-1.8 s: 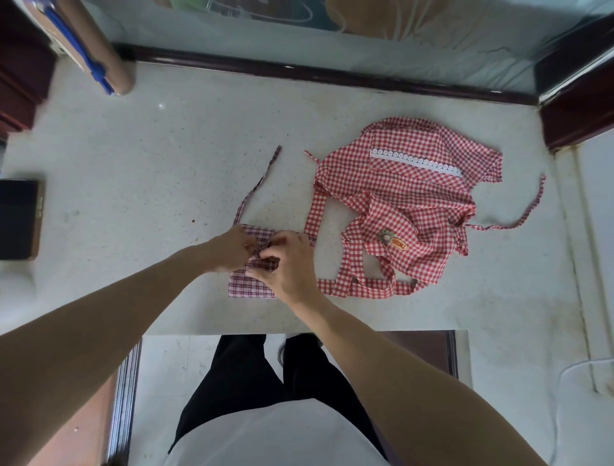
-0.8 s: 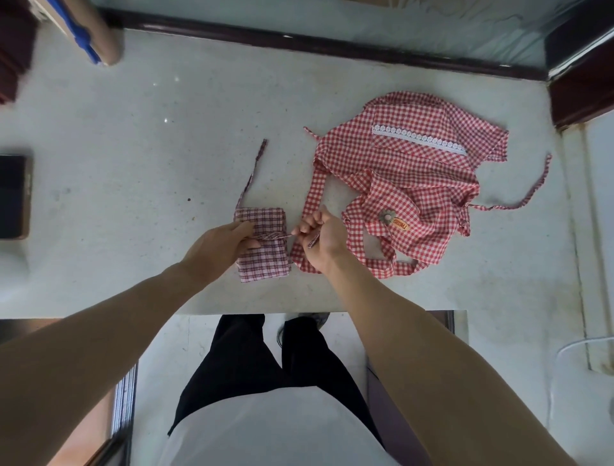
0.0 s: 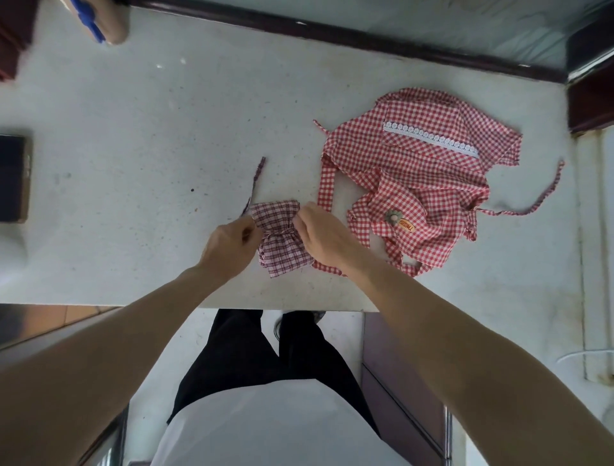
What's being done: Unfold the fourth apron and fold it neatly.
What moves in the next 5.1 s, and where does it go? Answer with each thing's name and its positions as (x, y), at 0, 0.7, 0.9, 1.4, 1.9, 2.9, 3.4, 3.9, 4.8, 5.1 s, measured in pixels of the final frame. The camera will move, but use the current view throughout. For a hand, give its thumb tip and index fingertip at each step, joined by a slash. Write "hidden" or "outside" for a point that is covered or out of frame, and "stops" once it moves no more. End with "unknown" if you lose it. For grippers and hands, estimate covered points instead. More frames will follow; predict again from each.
folded maroon plaid apron: (280, 237) (281, 235) (285, 236) (282, 239) (287, 249) (288, 250) (293, 250) (295, 250) (292, 249) (292, 245)
left hand: (257, 228)/(247, 242) (256, 226)/(238, 236) (270, 225)/(262, 236) (299, 214)/(296, 232) (292, 245)/(307, 236) (295, 239)/(289, 252) (297, 232)/(296, 250) (295, 223)/(298, 243) (289, 235)/(288, 234) (288, 230)/(284, 233)
right hand: (294, 218)/(300, 229) (298, 228)/(303, 233) (300, 229)/(307, 238) (297, 229)/(305, 239) (311, 241)/(312, 243) (294, 249)/(306, 248) (300, 247)/(304, 258) (308, 216)/(300, 223) (291, 241)/(294, 248) (288, 233)/(296, 233)

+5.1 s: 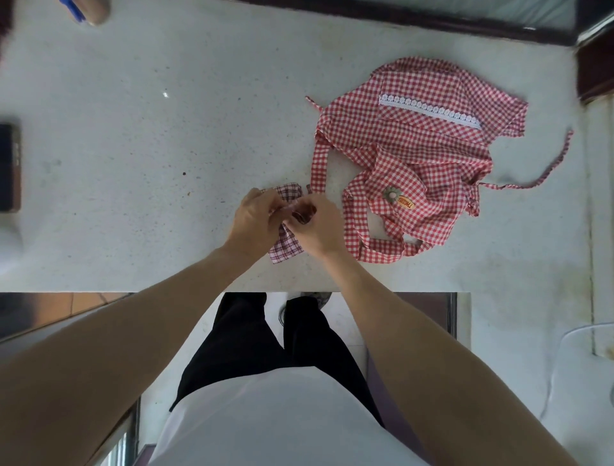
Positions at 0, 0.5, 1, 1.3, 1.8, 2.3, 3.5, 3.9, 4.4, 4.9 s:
folded maroon plaid apron: (287, 225) (284, 224) (283, 222) (286, 223) (288, 215) (291, 210) (311, 205) (426, 197) outside outside
left hand: (281, 210)/(277, 213) (284, 200)/(277, 208) (286, 205)/(280, 215) (288, 203)/(284, 210) (280, 178)/(280, 191) (280, 158)/(284, 173) (320, 135)/(325, 150) (509, 86)/(497, 121) outside unknown
right hand: (282, 213)/(291, 213) (280, 225)/(290, 220) (288, 230)/(299, 237) (287, 231)/(310, 247) (314, 221)/(331, 247) (316, 194)/(320, 224) (354, 184)/(364, 205) (534, 176)/(547, 208) outside unknown

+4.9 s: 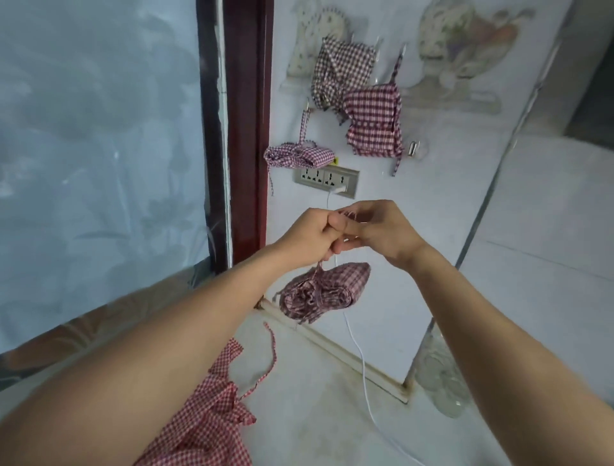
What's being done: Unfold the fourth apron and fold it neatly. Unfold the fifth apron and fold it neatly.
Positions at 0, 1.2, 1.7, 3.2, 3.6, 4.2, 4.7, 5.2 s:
folded maroon plaid apron: (324, 291) (399, 192) (390, 221) stops
red gingham apron with white lace trim: (201, 423) (201, 423) (201, 423) (178, 454) (185, 442) (181, 426) (207, 395) (202, 365)
left hand: (333, 227)/(343, 241) (403, 139)/(403, 148) (396, 174)/(385, 192) outside (150, 431)/(154, 445) (209, 346)/(205, 350) (187, 278)/(198, 269) (117, 237)/(134, 242)
right hand: (330, 219)/(333, 226) (423, 137)/(419, 149) (419, 182)/(416, 192) outside/(199, 454) (204, 446)/(219, 443) (205, 360)/(200, 364) (199, 271)/(202, 272) (291, 254)/(289, 251)

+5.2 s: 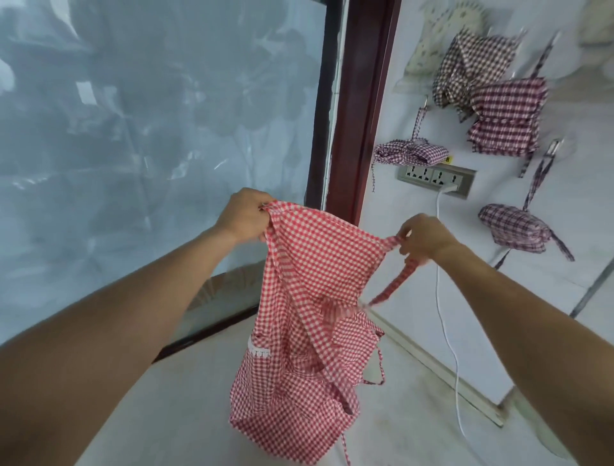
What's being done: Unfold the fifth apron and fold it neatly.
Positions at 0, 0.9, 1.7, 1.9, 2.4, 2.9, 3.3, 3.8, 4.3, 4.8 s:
red gingham apron with white lace trim: (307, 336) (322, 313) (315, 316) (303, 310) (326, 297) (324, 284) (301, 277) (247, 288) (213, 321) (202, 316)
left hand: (266, 215)/(279, 220) (286, 169)/(294, 182) (325, 161)/(324, 170) (313, 135)/(305, 151) (232, 173)/(209, 156) (346, 227)/(330, 221) (294, 244)/(288, 239) (228, 217)/(214, 225) (214, 218)/(192, 239) (208, 199)/(183, 175)
right hand: (403, 247)/(399, 244) (389, 181)/(387, 187) (350, 125)/(343, 124) (331, 237)/(318, 187) (332, 193)/(332, 188) (324, 136)/(325, 149) (386, 82)/(384, 93) (399, 153)/(399, 160) (370, 215)/(368, 229) (367, 224)/(360, 224)

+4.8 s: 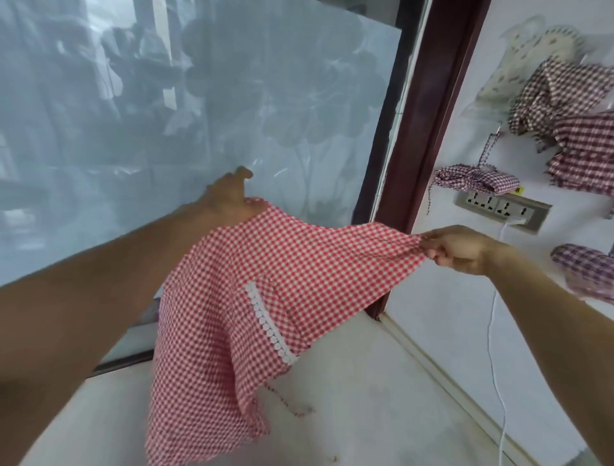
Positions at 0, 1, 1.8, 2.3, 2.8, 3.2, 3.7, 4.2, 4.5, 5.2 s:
red gingham apron with white lace trim: (251, 312) (293, 456) (313, 425) (318, 440) (315, 441) (284, 462) (281, 465) outside (269, 465) outside
left hand: (270, 204)/(250, 180) outside (290, 452)/(287, 460) outside/(269, 447) (228, 451)/(216, 455) outside outside outside outside outside
right hand: (421, 247)/(412, 246) outside/(334, 454) (295, 450)/(296, 456) outside outside outside outside/(291, 463) outside/(288, 452) outside/(289, 451) outside/(291, 462)

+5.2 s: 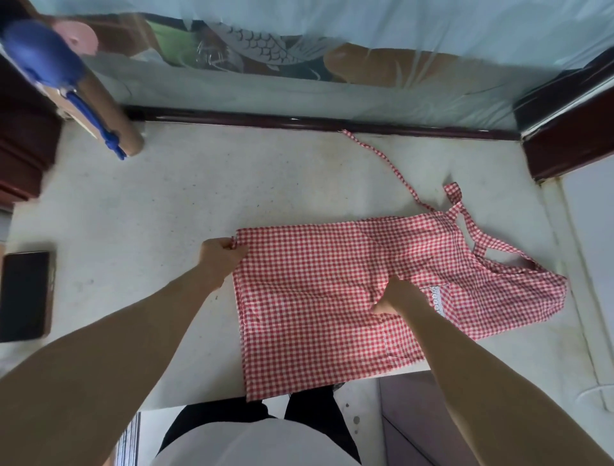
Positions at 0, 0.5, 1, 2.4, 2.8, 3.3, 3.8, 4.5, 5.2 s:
red gingham apron with white lace trim: (369, 288) (364, 289) (368, 289) (355, 303) (356, 292) (349, 308) (349, 306) (359, 298) (364, 296)
left hand: (248, 247)/(236, 244) (250, 232)/(247, 233) (247, 234)/(235, 242) (242, 238)/(223, 234) (308, 300)/(300, 247) (314, 317)/(305, 255) (299, 302)/(276, 238) (303, 299)/(275, 235) (358, 277)/(351, 232)
right hand: (369, 311)/(390, 288) (293, 316)/(308, 294) (255, 368)/(280, 335) (240, 409)/(238, 393) (317, 338)/(332, 327) (355, 302)/(355, 302) (383, 257)/(384, 237) (410, 240)/(425, 230) (422, 239)/(417, 236)

